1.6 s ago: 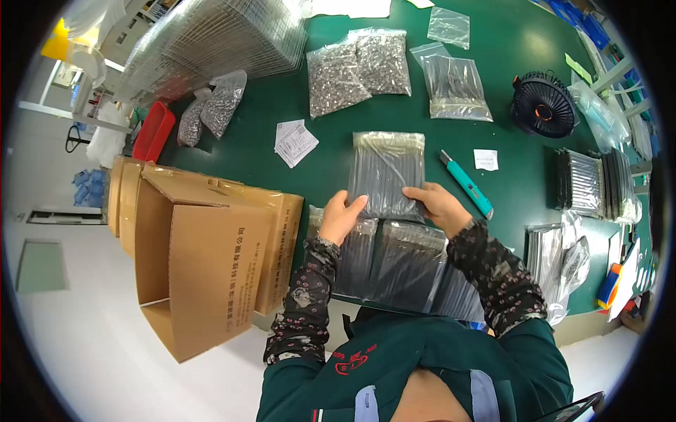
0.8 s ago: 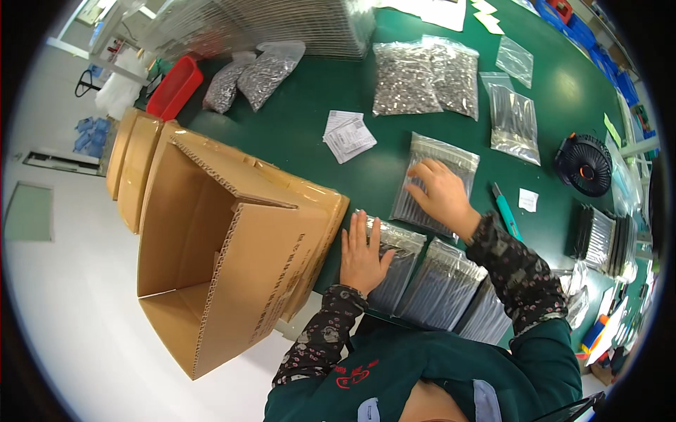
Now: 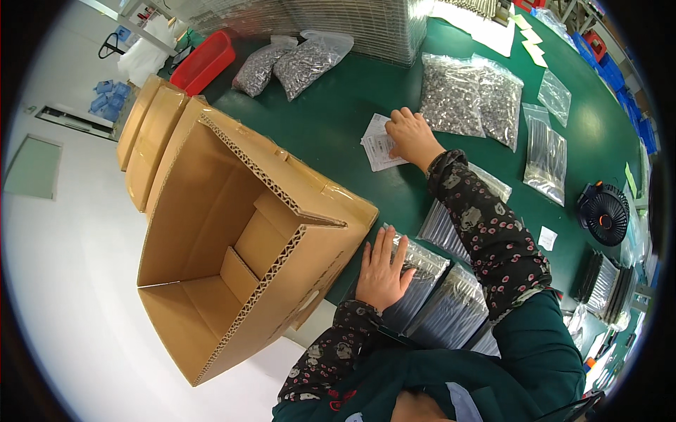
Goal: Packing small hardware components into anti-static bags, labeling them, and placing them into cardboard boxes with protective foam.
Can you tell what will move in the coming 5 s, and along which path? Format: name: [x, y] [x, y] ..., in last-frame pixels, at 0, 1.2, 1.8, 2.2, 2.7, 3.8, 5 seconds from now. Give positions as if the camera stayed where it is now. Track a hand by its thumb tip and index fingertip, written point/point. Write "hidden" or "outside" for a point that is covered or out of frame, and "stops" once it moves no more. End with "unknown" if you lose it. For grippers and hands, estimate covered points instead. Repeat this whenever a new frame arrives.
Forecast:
small stack of paper labels: [386, 149] [453, 299] [417, 282] [406, 283] [415, 285] [419, 289] [423, 283]
white printed label: hidden [473, 305] [468, 223] stops
left hand: [412, 270]/[403, 237] [452, 299]/[456, 295] [410, 284]/[415, 275] [397, 285]/[403, 278] [408, 286]/[415, 279] [417, 289]/[424, 283] [424, 283]/[429, 278]
right hand: [394, 153]/[392, 132] [476, 299]/[479, 302] [478, 223]/[478, 226] [479, 222]/[487, 220] [456, 271]/[464, 258] [440, 296]/[443, 298] [447, 290]/[451, 294]

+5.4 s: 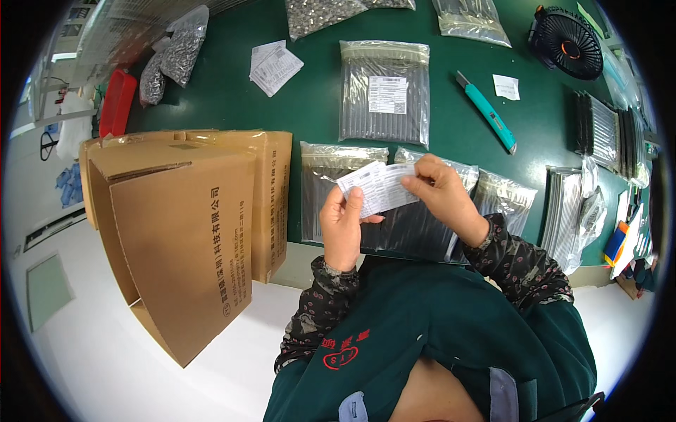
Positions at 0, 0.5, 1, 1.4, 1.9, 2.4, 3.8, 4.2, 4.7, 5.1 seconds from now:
small stack of paper labels: [362, 185] [293, 196] [337, 202] [377, 199] [395, 190] [391, 181] [478, 207] [487, 166] [465, 111] [469, 108]
white printed label: [391, 188] [345, 205] [338, 202] [332, 200] stops
white printed label: hidden hidden hidden [384, 195] [409, 196] [428, 215] [445, 223] stops
left hand: [353, 188]/[361, 179] [280, 197]/[289, 186] [325, 198]/[335, 188] [362, 190]/[373, 186] [383, 184]/[392, 181] [363, 172]/[372, 167] [439, 188]/[444, 185] [450, 149]/[454, 149] [443, 97]/[442, 100] [449, 109]/[425, 86]
right hand: [405, 178]/[415, 183] [353, 207]/[364, 200] [366, 195]/[376, 190] [395, 191]/[404, 193] [419, 189]/[428, 198] [437, 211]/[451, 215] [497, 221]/[507, 228] [482, 231]/[491, 228] [517, 213]/[522, 213] [520, 200]/[523, 200]

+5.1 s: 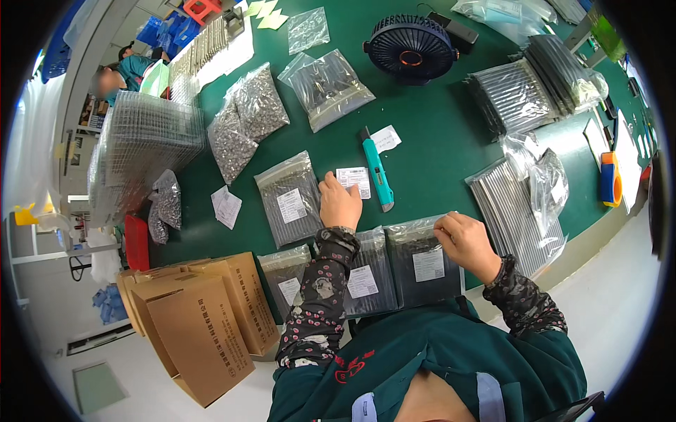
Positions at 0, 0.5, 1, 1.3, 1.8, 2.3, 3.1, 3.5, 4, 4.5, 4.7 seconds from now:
orange and blue tape dispenser: [609, 179] [609, 179] [608, 173] [608, 176] [593, 243] [492, 371] [542, 296] [587, 194] stops
strip of clear tape: hidden hidden hidden hidden hidden hidden [531, 316] [561, 329] [469, 300] [430, 279] [428, 274]
left hand: [352, 186]/[328, 177] [326, 240]/[314, 226] [302, 276]/[291, 263] [317, 261]/[309, 245] [448, 245]/[453, 215] [475, 348]/[476, 337] [509, 305]/[510, 305] [534, 306]/[537, 309] [437, 289]/[432, 290] [410, 273]/[405, 273] [408, 268]/[404, 269]
right hand: [438, 233]/[441, 231] [466, 214]/[469, 212] [598, 184]/[613, 178] [600, 182]/[614, 173] [590, 272]/[609, 245] [500, 376]/[522, 352] [525, 317]/[549, 295] [571, 211]/[585, 188] [484, 297]/[472, 264] [444, 271]/[447, 269] [442, 267]/[447, 258]

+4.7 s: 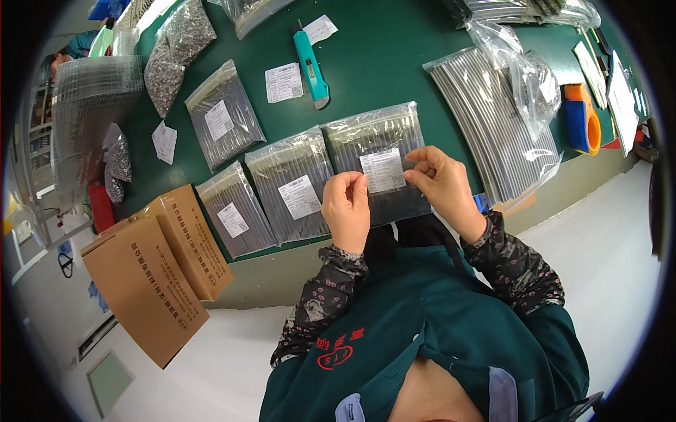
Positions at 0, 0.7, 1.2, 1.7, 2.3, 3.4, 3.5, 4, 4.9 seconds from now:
orange and blue tape dispenser: [582, 119] [582, 119] [582, 119] [582, 119] [594, 122] [537, 202] [542, 193] [599, 93] [579, 122]
strip of clear tape: hidden hidden hidden hidden hidden [466, 148] [478, 139] [391, 177] [307, 215]
left hand: [362, 177]/[357, 179] [366, 177]/[361, 179] [362, 179]/[347, 172] [363, 185]/[357, 174] [395, 143]/[391, 129] [396, 91]/[394, 98] [417, 103]/[411, 102] [557, 240]/[580, 237] [284, 215]/[282, 217]
right hand: [406, 175]/[412, 164] [406, 176]/[411, 154] [416, 170]/[431, 156] [478, 145]/[484, 138] [591, 140]/[607, 121] [541, 242]/[555, 210] [542, 237]/[560, 194] [584, 121]/[606, 91] [330, 201]/[340, 201]

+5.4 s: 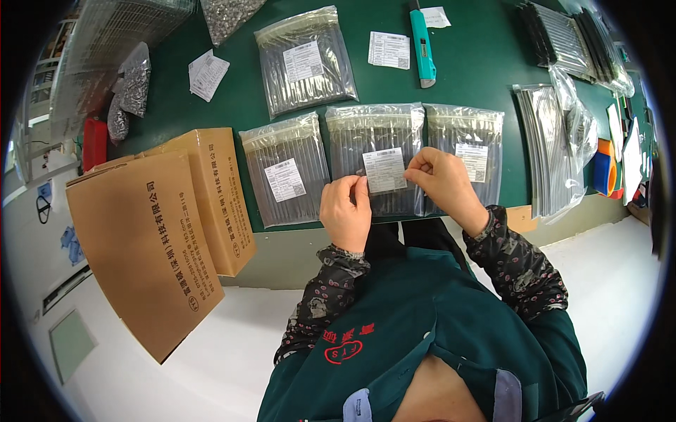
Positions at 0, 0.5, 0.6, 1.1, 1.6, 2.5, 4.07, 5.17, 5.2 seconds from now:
orange and blue tape dispenser: [604, 168] [604, 168] [604, 168] [604, 168] [604, 168] [601, 162] [553, 170] [506, 49] [506, 49]
strip of clear tape: hidden hidden hidden hidden hidden hidden [602, 207] [282, 213] [276, 213]
left hand: [363, 179]/[357, 184] [366, 175]/[360, 181] [363, 172]/[357, 177] [359, 174]/[353, 173] [361, 171]/[344, 156] [434, 173]/[439, 134] [500, 165]/[498, 161] [272, 211]/[272, 213] [268, 210]/[269, 213]
right hand: [407, 175]/[414, 173] [406, 173]/[415, 172] [403, 173]/[413, 172] [400, 172]/[411, 167] [439, 169]/[445, 164] [595, 165]/[609, 157] [550, 204]/[563, 164] [328, 180]/[334, 182] [323, 167]/[326, 175]

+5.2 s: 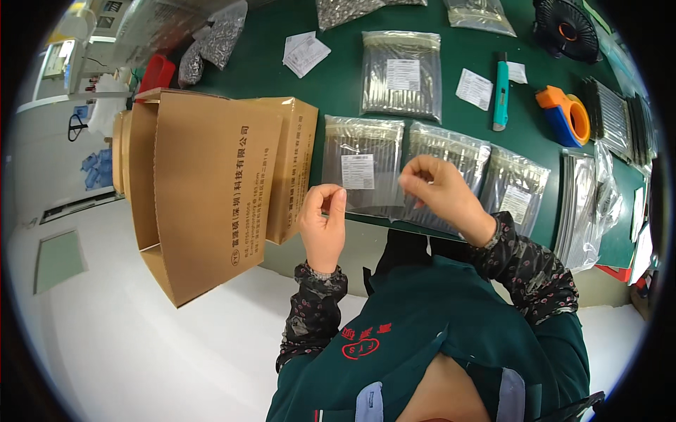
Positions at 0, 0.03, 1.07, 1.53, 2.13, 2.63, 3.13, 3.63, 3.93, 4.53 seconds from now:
orange and blue tape dispenser: [565, 116] [565, 116] [565, 116] [565, 116] [565, 116] [565, 116] [565, 116] [567, 113] [551, 142] [556, 167]
strip of clear tape: [373, 195] [368, 194] [347, 176] [349, 175] [352, 175] [350, 174] [350, 174] hidden hidden hidden
left hand: [344, 194]/[342, 196] [339, 193]/[338, 196] [338, 179]/[334, 179] [342, 177]/[335, 179] [345, 175]/[337, 170] [340, 175]/[320, 166] [399, 211]/[391, 165] [413, 154]/[409, 123] [493, 118]/[490, 94] [450, 71]/[446, 76]
right hand: [402, 183]/[403, 187] [402, 171]/[398, 179] [378, 182]/[385, 170] [379, 180]/[383, 164] [382, 183]/[388, 166] [392, 177]/[398, 159] [480, 172]/[486, 157] [563, 126]/[576, 106] [569, 168]/[571, 128] [558, 210]/[567, 153]

